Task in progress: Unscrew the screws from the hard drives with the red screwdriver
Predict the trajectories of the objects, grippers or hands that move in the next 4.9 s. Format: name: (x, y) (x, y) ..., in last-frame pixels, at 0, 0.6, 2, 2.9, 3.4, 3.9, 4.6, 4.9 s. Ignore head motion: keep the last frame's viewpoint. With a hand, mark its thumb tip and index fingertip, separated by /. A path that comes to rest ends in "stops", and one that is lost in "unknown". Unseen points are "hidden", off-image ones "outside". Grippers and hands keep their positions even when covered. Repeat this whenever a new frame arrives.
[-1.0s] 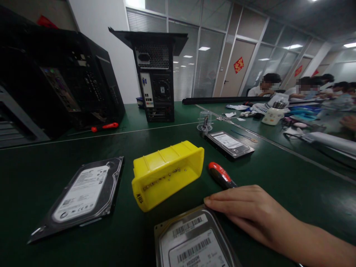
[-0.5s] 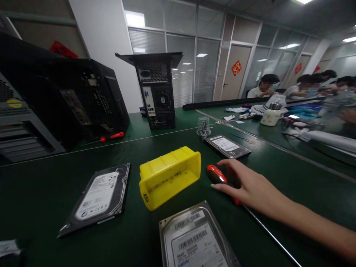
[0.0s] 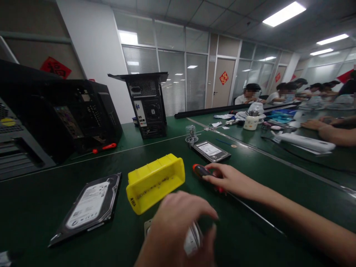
large red and black screwdriver: (211, 179) (220, 151) (179, 148) (214, 161) (213, 158) (206, 160) (193, 168) (205, 168)
left hand: (201, 215)/(206, 206) (195, 221)/(192, 203) (194, 219)/(191, 204) (201, 235)/(198, 216) (198, 236)/(196, 218) (197, 237)/(195, 218) (197, 235)/(196, 216) (199, 235)/(198, 215)
right hand: (204, 177)/(203, 171) (210, 142)/(209, 145) (161, 130)/(175, 142) (212, 144)/(213, 144) (215, 140)/(215, 142) (207, 145)/(207, 136) (191, 148)/(175, 143) (207, 150)/(193, 156)

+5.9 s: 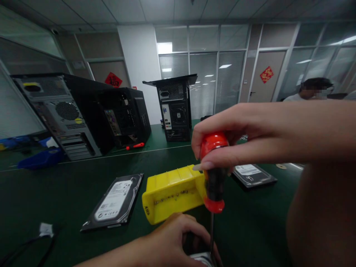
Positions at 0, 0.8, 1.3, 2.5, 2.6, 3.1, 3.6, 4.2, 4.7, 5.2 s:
large red and black screwdriver: (214, 188) (217, 197) hidden (219, 204) (217, 203) (214, 208) (219, 203) hidden (212, 202) (211, 206)
right hand: (214, 171)/(210, 159) (211, 194)/(207, 185) unknown

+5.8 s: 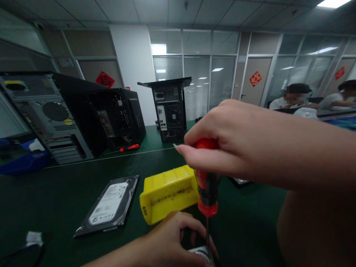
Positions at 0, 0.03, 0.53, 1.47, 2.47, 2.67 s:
large red and black screwdriver: (208, 192) (207, 192) (205, 192) (208, 187) (192, 179) (180, 196)
right hand: (170, 156)/(187, 164) (171, 153)/(185, 162) (162, 158)/(191, 168) (176, 164)/(201, 168) (167, 138)/(173, 160) (168, 155)/(149, 161)

